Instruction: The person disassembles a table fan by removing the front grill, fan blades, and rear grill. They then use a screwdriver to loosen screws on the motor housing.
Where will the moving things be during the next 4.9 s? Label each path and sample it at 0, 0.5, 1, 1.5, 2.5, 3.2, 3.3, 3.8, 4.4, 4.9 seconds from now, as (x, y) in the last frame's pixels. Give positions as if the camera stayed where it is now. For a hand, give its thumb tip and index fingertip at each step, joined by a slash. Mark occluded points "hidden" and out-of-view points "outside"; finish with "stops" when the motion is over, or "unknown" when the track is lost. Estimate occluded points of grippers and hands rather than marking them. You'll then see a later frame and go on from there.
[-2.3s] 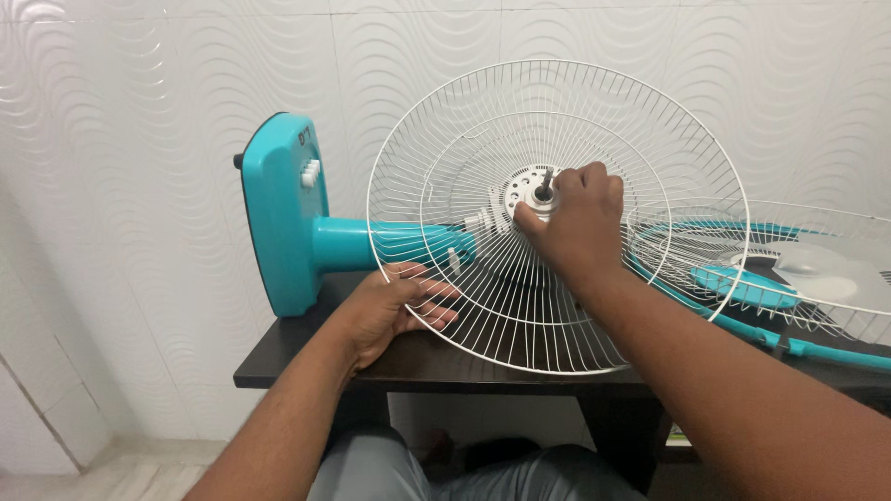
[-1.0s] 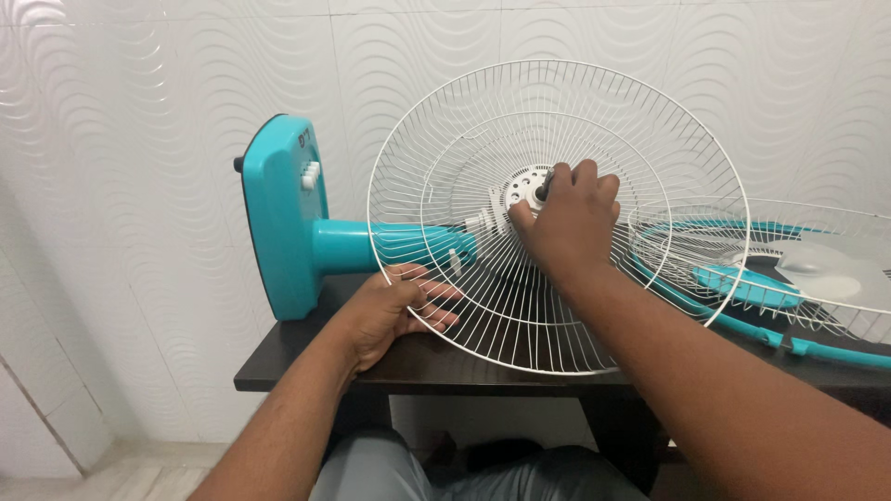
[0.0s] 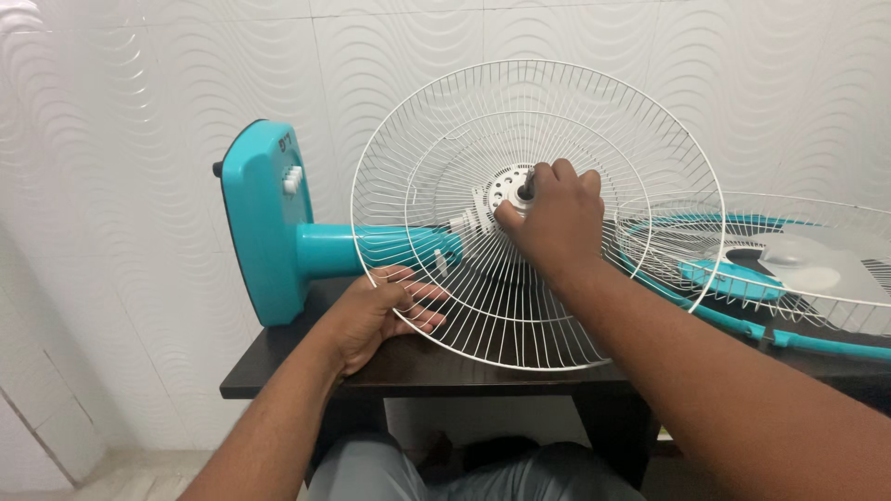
right hand: (502, 211)/(535, 193) (517, 217)/(527, 188) (542, 205)/(540, 178) (509, 220)/(543, 182) (543, 205)/(544, 165) (513, 215)/(548, 174) (522, 214)/(545, 173) (520, 216)/(551, 182) (508, 211)/(551, 179) (538, 211)/(553, 178)

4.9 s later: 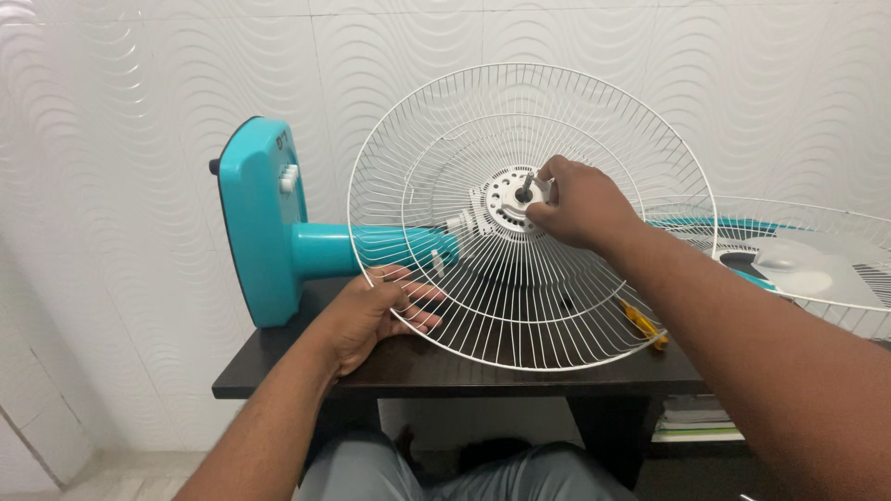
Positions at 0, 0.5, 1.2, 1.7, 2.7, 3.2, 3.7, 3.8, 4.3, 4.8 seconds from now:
left hand: (407, 292)/(406, 270) (409, 288)/(406, 270) (409, 293)/(406, 271) (410, 291)/(409, 273) (416, 270)/(415, 267) (421, 279)/(417, 270) stops
right hand: (533, 215)/(549, 183) (503, 219)/(548, 187) (534, 210)/(515, 185) (497, 214)/(538, 187) (517, 220)/(541, 188) (526, 222)/(547, 168) (532, 219)/(557, 188) (551, 204)/(563, 169) (526, 206)/(588, 201) (515, 214)/(579, 173)

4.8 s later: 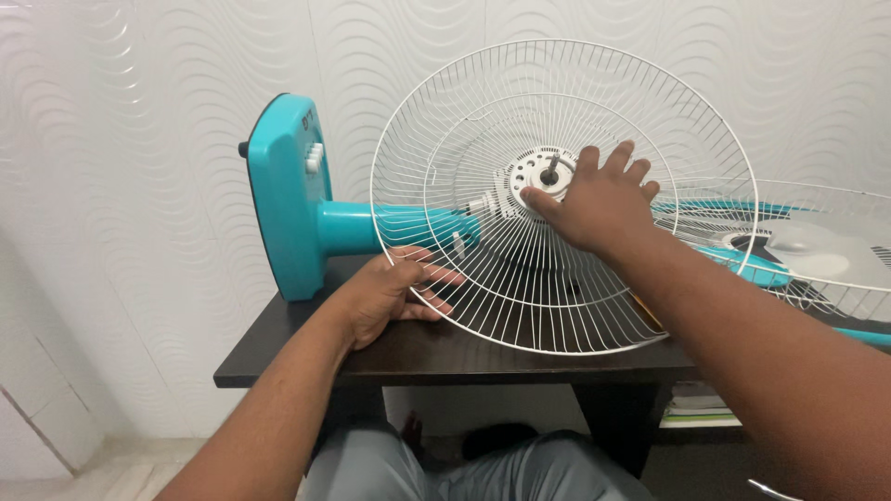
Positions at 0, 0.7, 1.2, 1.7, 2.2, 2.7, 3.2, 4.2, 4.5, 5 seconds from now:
right hand: (528, 194)/(593, 150) (550, 191)/(589, 148) (524, 188)/(586, 151) (526, 184)/(584, 152) (557, 192)/(577, 169) (528, 199)/(587, 167) (536, 204)/(581, 171) (520, 190)/(569, 158) (542, 193)/(551, 161) (544, 196)/(538, 161)

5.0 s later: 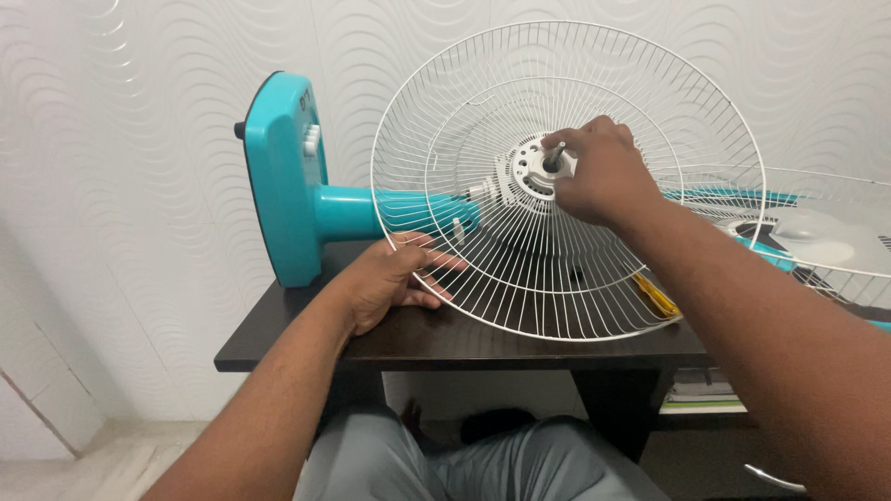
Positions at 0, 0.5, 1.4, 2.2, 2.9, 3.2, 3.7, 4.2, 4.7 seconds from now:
white wire rear fan grill: (564, 180) (569, 182) (578, 186) (591, 213) (588, 212) (586, 217) (590, 210) (579, 216) (578, 215)
white plastic locking nut: (551, 167) (551, 167) (556, 168) (572, 191) (606, 353) (606, 353) (606, 353) (614, 352) (862, 291)
right hand: (551, 184)/(545, 148) (528, 173)/(555, 152) (546, 189)/(536, 147) (546, 205)/(562, 174) (560, 229)/(570, 191) (566, 234)/(575, 210) (569, 240)/(573, 236) (606, 350)/(586, 341) (848, 308)/(835, 313)

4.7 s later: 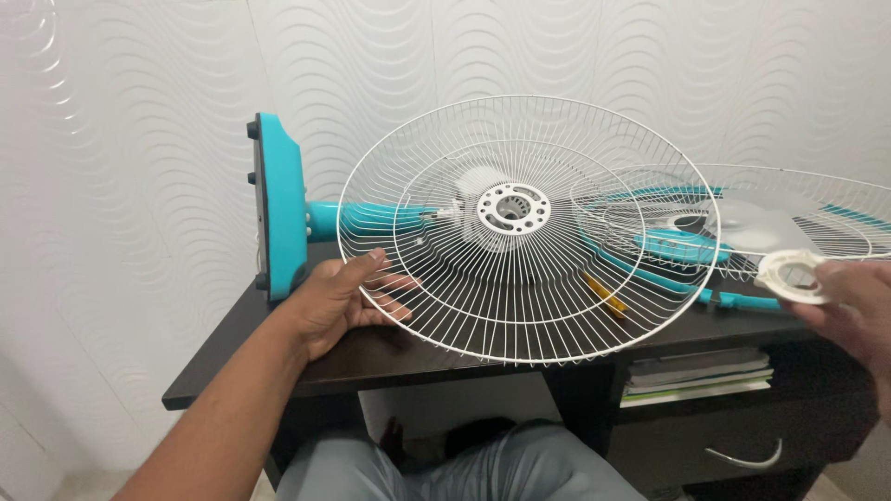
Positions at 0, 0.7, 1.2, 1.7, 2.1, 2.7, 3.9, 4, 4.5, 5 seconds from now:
white wire rear fan grill: (525, 224) (571, 189) (713, 143) (739, 143) (764, 187) (736, 214) (711, 216) stops
white plastic locking nut: (795, 276) (846, 291) outside outside hidden hidden (749, 237) (773, 237) (764, 246) (764, 246)
left hand: (382, 247)/(402, 270) (407, 228)/(430, 252) (580, 164)/(566, 209) (604, 153)/(576, 211) (491, 239)/(487, 264) (682, 393)/(673, 403) outside outside/(655, 500) (619, 440)/(598, 444) (446, 245)/(435, 227)
right hand: (781, 294)/(772, 300) (812, 329)/(798, 325) outside/(849, 295) (883, 226)/(849, 221) (868, 221)/(839, 219) (853, 222)/(832, 216) (746, 226)/(734, 218) (767, 231)/(757, 220) (771, 164)/(779, 163) (570, 283)/(576, 261)

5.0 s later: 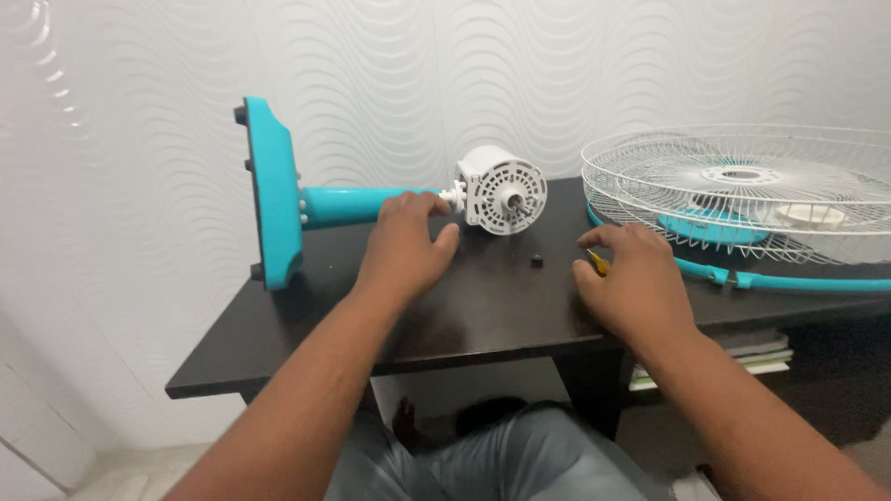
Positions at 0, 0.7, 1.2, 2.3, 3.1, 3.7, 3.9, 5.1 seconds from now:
teal fan body with white motor: (354, 206) (348, 221) (331, 240) (327, 246) (330, 240) (316, 255) (319, 247) (314, 239)
yellow-handled screwdriver: (597, 260) (582, 264) (578, 267) (607, 246) (607, 246) (617, 251) (581, 238) (533, 268)
small black cap: (536, 260) (536, 260) (536, 260) hidden (605, 269) (586, 276) hidden hidden
left hand: (452, 231)/(441, 213) (487, 242)/(433, 206) (487, 249)/(435, 226) (488, 256)/(450, 233) (491, 258)/(445, 226) (482, 269)/(451, 257) (477, 269)/(443, 259) (485, 259)/(437, 232)
right hand: (579, 267)/(585, 244) (589, 264)/(585, 250) (570, 272)/(579, 255) (588, 274)/(603, 273) (591, 272)/(605, 260) (611, 265)/(618, 222) (575, 244)/(585, 221) (528, 254)/(532, 266)

